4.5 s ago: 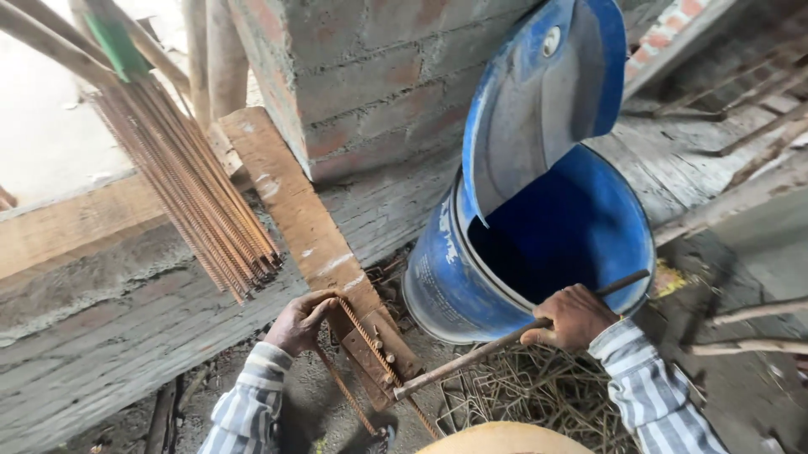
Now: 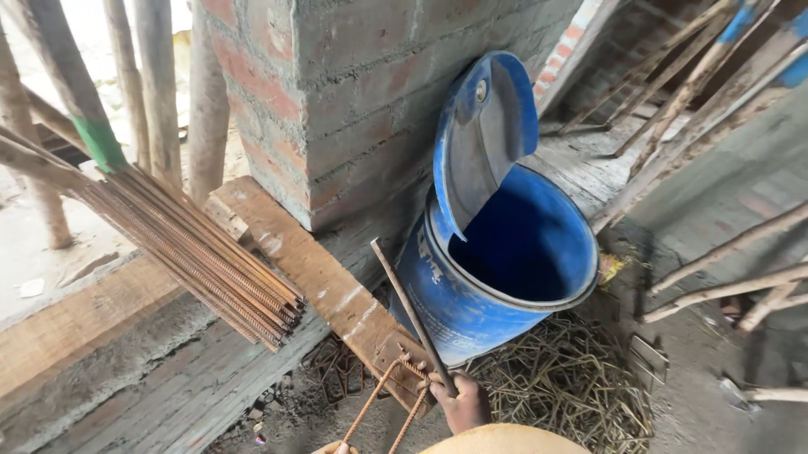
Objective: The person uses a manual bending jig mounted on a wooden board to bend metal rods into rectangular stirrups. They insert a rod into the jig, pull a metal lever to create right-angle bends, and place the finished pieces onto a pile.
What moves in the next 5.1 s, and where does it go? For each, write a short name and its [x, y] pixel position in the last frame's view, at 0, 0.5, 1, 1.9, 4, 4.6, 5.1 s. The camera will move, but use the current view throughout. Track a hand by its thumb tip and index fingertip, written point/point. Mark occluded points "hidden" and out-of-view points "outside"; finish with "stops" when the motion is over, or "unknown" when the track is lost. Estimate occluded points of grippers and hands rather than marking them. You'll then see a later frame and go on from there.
metal bending lever: [413, 315] [430, 316] [564, 379] [538, 347] [458, 342] stops
rusty rebar stirrup rod: [385, 406] [390, 410] [386, 427] [385, 432] [384, 389] [394, 377] [391, 380]
right hand: [434, 388]/[436, 380] [436, 388]/[437, 385] [563, 382]/[584, 386] [561, 342]/[571, 333] [450, 384]/[445, 374] [448, 392]/[445, 383] [444, 399]/[443, 391]

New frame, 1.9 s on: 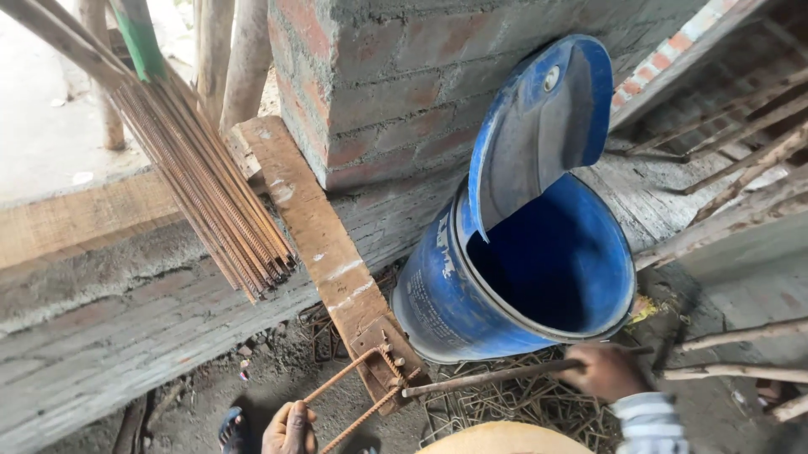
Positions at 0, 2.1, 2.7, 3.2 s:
metal bending lever: [528, 372] [441, 341] stops
rusty rebar stirrup rod: [347, 404] [353, 362] [371, 354] [367, 356]
left hand: [299, 406]/[312, 419] [303, 360]/[307, 369] [337, 314]/[342, 330] [340, 310]/[344, 325]
right hand: [554, 376]/[568, 369] [419, 379]/[417, 368] [420, 386]/[420, 377] [414, 392]/[416, 384]

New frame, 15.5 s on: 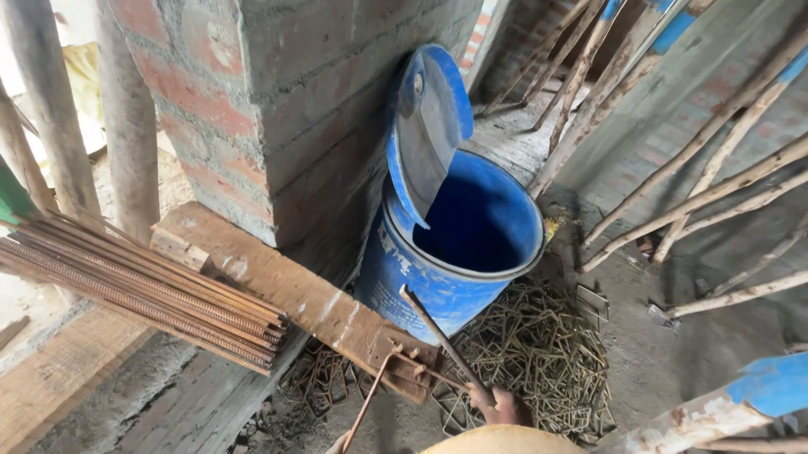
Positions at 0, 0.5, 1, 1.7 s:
metal bending lever: [448, 347] [548, 348] [503, 289] [497, 314]
rusty rebar stirrup rod: [384, 367] [381, 375] [378, 383] [371, 382]
right hand: [474, 394]/[473, 387] [543, 355]/[558, 360] [506, 301]/[509, 278] [543, 276]/[550, 257]

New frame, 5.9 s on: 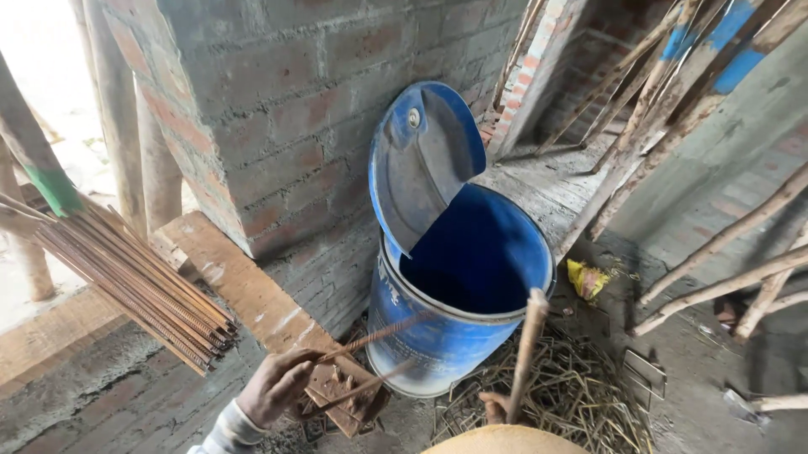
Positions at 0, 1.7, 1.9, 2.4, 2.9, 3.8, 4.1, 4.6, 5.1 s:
metal bending lever: [525, 356] hidden [405, 353] [423, 369] [487, 372] [476, 371] [494, 439] outside outside
rusty rebar stirrup rod: [338, 373] [325, 387] [330, 385] [329, 390] [324, 394] [330, 401] [327, 401] [323, 386] [327, 391]
left hand: [308, 365]/[326, 358] [289, 367]/[298, 364] [280, 364]/[287, 355] [288, 358]/[299, 346] [286, 363]/[298, 353] [292, 370]/[297, 355] [288, 363]/[293, 348] [294, 355]/[300, 340] [296, 358]/[307, 346]

